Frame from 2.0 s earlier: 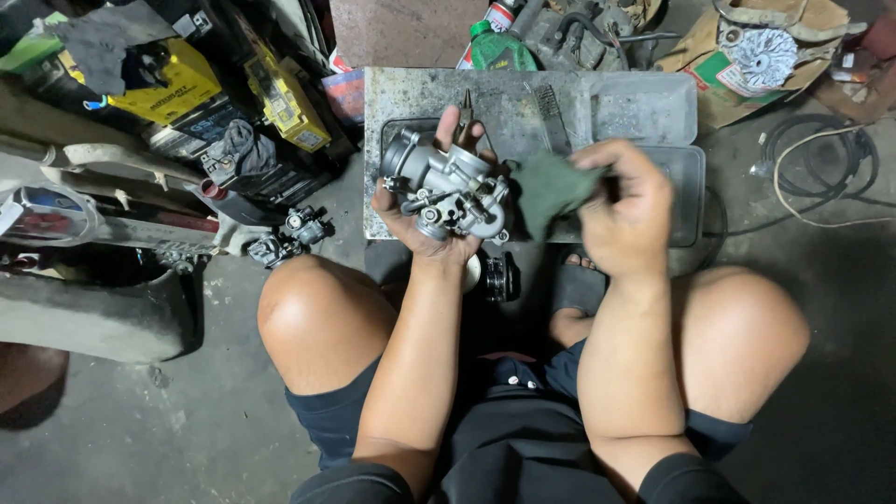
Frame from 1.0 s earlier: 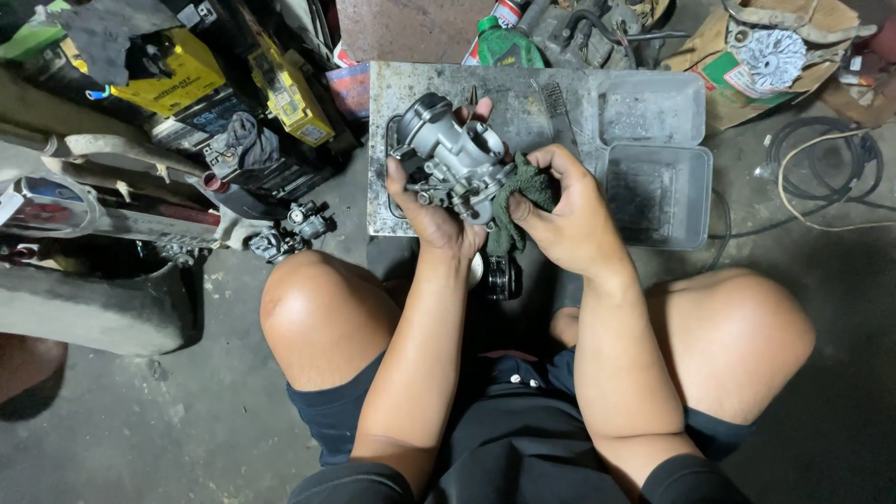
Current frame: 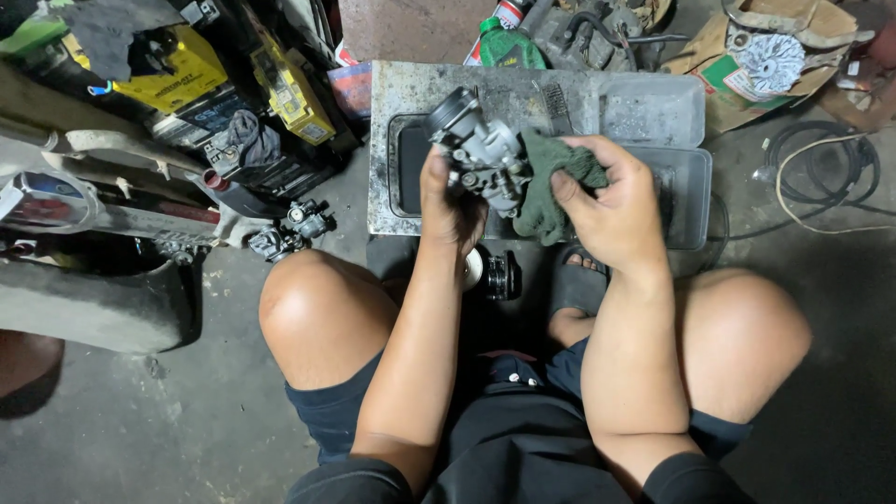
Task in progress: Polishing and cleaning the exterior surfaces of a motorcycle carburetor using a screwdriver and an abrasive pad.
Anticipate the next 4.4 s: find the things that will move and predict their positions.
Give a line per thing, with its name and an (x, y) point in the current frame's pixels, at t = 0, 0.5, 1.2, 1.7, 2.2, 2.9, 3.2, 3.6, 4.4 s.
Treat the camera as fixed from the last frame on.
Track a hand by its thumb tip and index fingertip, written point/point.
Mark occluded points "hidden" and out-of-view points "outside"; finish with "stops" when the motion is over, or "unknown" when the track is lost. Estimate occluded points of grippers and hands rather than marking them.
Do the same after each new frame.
silver carburetor with black cap: (482, 151) (479, 149) (474, 151) (480, 156) (460, 160) (469, 176) (488, 187) (501, 188) (517, 178)
green abrasive pad: (550, 182) (543, 187) (532, 184) (550, 193) (534, 177) (542, 188) (547, 196) (561, 186) (562, 181)
left hand: (439, 160)/(458, 125) (475, 166)/(450, 125) (479, 178)/(430, 116) (464, 159)/(431, 122) (392, 155)/(463, 110) (398, 170)/(467, 111) (416, 159)/(490, 132) (454, 169)/(493, 134) (537, 191)/(509, 123)
right hand: (543, 173)/(554, 147) (521, 198)/(527, 169) (495, 173)/(536, 174) (542, 194)/(538, 167) (525, 218)/(522, 152) (525, 203)/(532, 177) (522, 217)/(541, 174) (551, 200)/(555, 171) (540, 189)/(565, 157)

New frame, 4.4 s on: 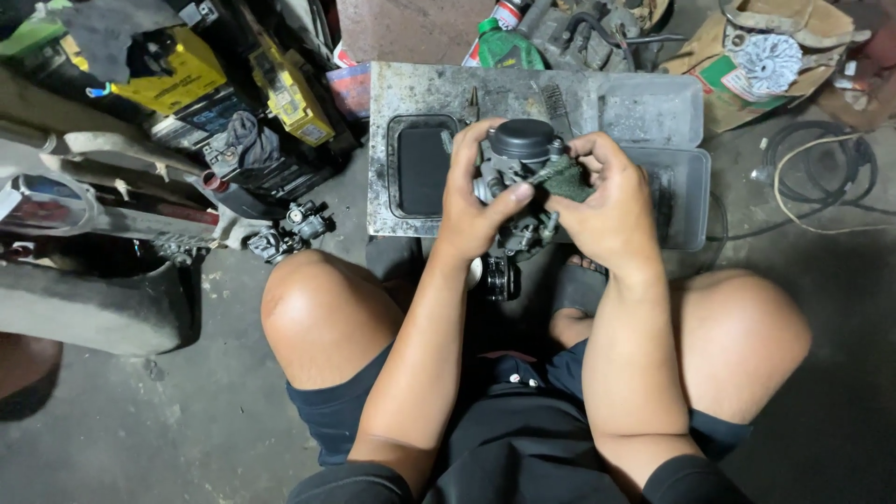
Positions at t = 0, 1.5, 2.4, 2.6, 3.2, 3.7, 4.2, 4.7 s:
silver carburetor with black cap: (515, 179) (515, 182) (493, 178) (493, 168) (490, 157) (501, 168) (496, 165) (483, 162)
green abrasive pad: (560, 182) (540, 195) (557, 175) (531, 178) (534, 172) (565, 172) (569, 177) (574, 182)
left hand: (535, 192)/(507, 124) (477, 150)/(507, 135) (444, 137)/(462, 134) (453, 138)/(460, 136) (461, 139)/(453, 127) (452, 141)/(465, 103) (438, 135)/(459, 106) (442, 140)/(460, 136)
right hand: (538, 190)/(562, 158) (506, 208)/(540, 165) (561, 187)/(549, 153) (531, 197)/(515, 169) (514, 174)/(526, 163) (546, 164)/(545, 156) (551, 172)/(545, 153) (572, 160)/(571, 155)

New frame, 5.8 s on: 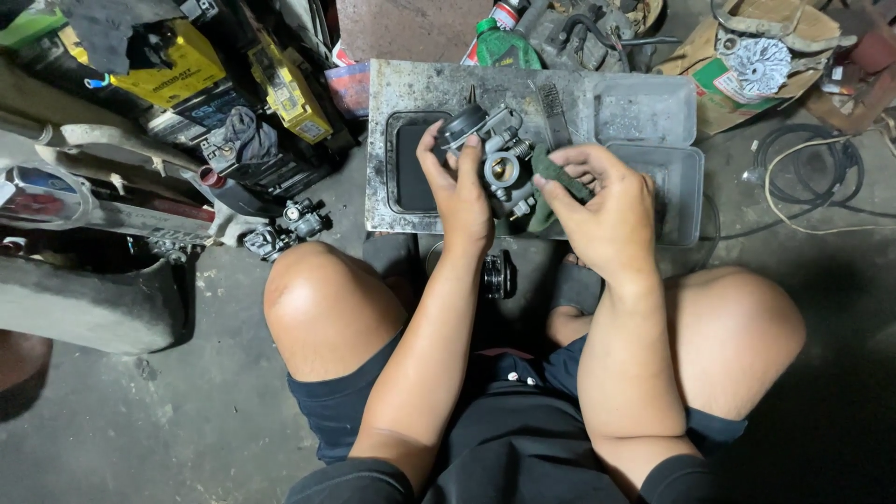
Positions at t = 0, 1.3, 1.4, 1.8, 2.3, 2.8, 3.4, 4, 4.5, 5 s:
silver carburetor with black cap: (496, 162) (495, 157) (493, 155) (507, 143) (491, 146) (487, 149) (502, 165) (528, 173) (552, 207) (544, 193)
green abrasive pad: (554, 185) (516, 213) (520, 205) (545, 182) (545, 175) (536, 193) (606, 156) (591, 172) stops
left hand: (473, 137)/(440, 123) (481, 135)/(456, 122) (463, 126)/(461, 110) (488, 153)/(468, 106) (508, 159)/(453, 107) (497, 153)/(456, 114) (448, 161)/(468, 108) (527, 209)/(499, 117) (562, 244)/(542, 161) (578, 241)/(531, 128)
right hand: (544, 186)/(552, 162) (498, 199)/(505, 179) (503, 189)/(513, 171) (539, 157)/(544, 154) (528, 167)/(531, 157) (556, 163)/(522, 150) (622, 146)/(619, 110) (594, 158)/(560, 141) (591, 180)/(569, 150) (554, 258)/(562, 138)

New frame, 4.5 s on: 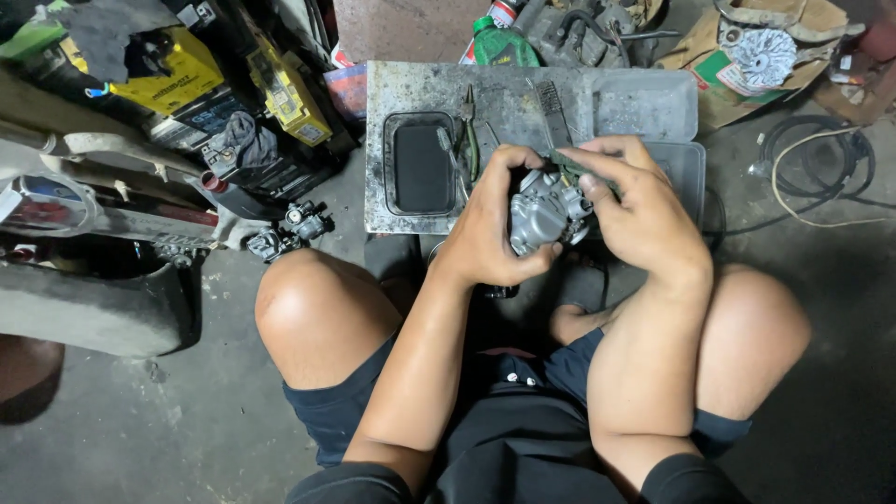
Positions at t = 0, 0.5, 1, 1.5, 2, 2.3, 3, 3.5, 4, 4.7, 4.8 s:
silver carburetor with black cap: (546, 210) (537, 197) (534, 161) (532, 162) (552, 176) (541, 170) (500, 132) (519, 137) (524, 146) stops
green abrasive pad: (581, 172) (586, 171) (575, 148) (570, 155) (577, 144) (569, 142) (576, 168) (606, 156) (588, 141) (581, 181) (582, 181)
left hand: (556, 247)/(535, 165) (570, 245)/(523, 133) (508, 178)/(501, 130) (549, 204)/(511, 130) (575, 212)/(541, 124) (556, 200)/(526, 118) (512, 174)/(454, 103) (492, 146)/(489, 132) (513, 155)/(497, 136) (530, 171)/(507, 127) (528, 175)/(505, 125)
right hand: (586, 183)/(563, 154) (548, 261)/(556, 141) (515, 217)/(557, 123) (556, 218)/(551, 117) (579, 208)/(547, 122) (568, 194)/(541, 123) (562, 177)/(557, 145) (619, 126)/(636, 121) (567, 147)/(582, 116) (591, 135)/(602, 133) (597, 137)/(607, 134)

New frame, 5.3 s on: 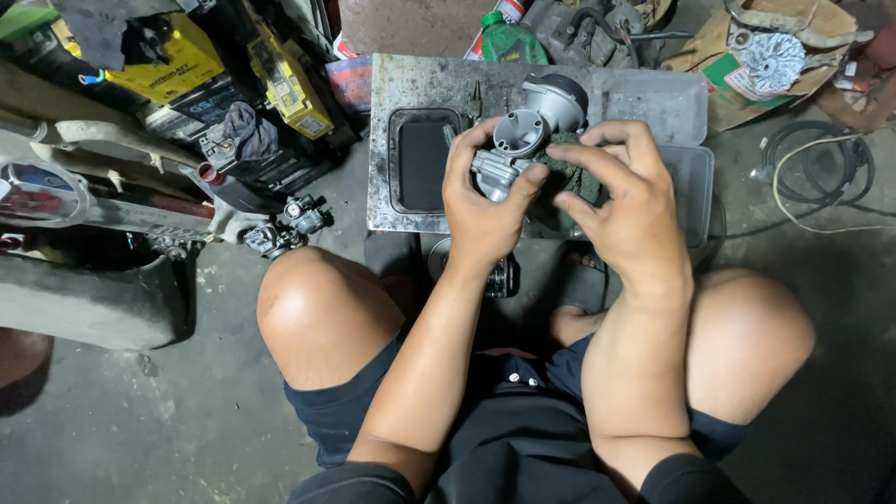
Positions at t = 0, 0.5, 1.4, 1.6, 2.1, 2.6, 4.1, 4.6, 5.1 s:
silver carburetor with black cap: (529, 136) (534, 136) (538, 139) (531, 137) (518, 132) (502, 130) (529, 137) (549, 145) (540, 158)
green abrasive pad: (571, 185) (570, 190) (576, 208) (578, 193) (562, 188) (527, 192) (580, 155) hidden hidden
left hand: (552, 169)/(502, 137) (533, 163)/(502, 116) (556, 181)/(509, 116) (545, 175)/(500, 113) (491, 149)/(485, 112) (448, 144)/(457, 115) (507, 210)/(455, 124) (509, 217)/(473, 132) (506, 162)/(508, 112)
right hand: (556, 194)/(551, 150) (552, 184)/(561, 174) (554, 199)/(561, 177) (546, 195)/(562, 153) (553, 178)/(546, 164) (522, 189)/(518, 171) (568, 163)/(561, 140) (555, 164)/(546, 159) (540, 186)/(542, 173)

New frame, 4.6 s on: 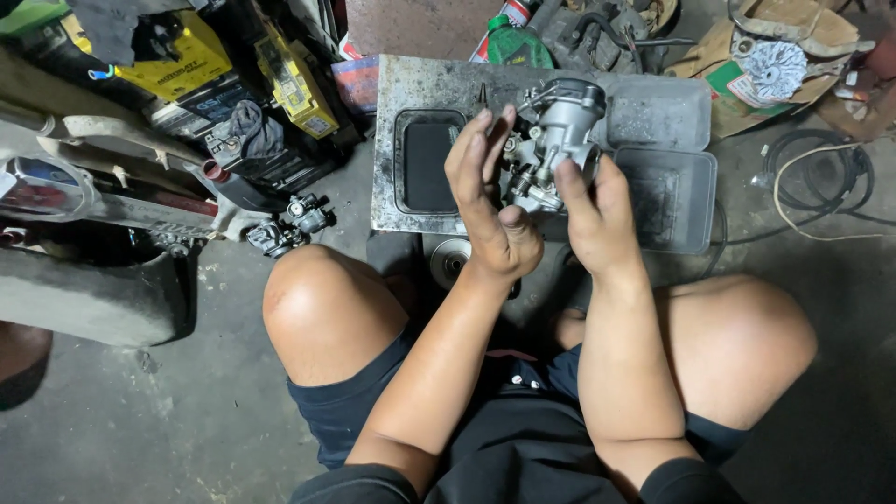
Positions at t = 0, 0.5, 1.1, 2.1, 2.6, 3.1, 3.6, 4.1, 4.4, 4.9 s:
silver carburetor with black cap: (554, 144) (545, 157) (507, 156) (533, 155) (530, 155) (529, 152) (532, 192) (521, 157) (510, 152) (490, 148)
green abrasive pad: hidden hidden (586, 169) (564, 208) (572, 206) (571, 241) (601, 232) (595, 209) (560, 194) (541, 198)
left hand: (516, 214)/(480, 129) (511, 161)/(513, 111) (456, 153)/(487, 117) (551, 172)/(472, 91) (549, 172)/(466, 95) (538, 175)/(470, 108) (480, 128)/(538, 133) (459, 123)/(518, 132) (452, 122)/(504, 122) (428, 145)/(477, 124)
right hand: (560, 163)/(551, 159) (545, 184)/(547, 173) (605, 149)/(621, 109) (556, 194)/(541, 182) (592, 185)/(571, 181) (549, 207)/(564, 200) (580, 188)/(584, 214) (601, 194)/(605, 163) (560, 182)/(565, 171) (532, 182)/(525, 168)

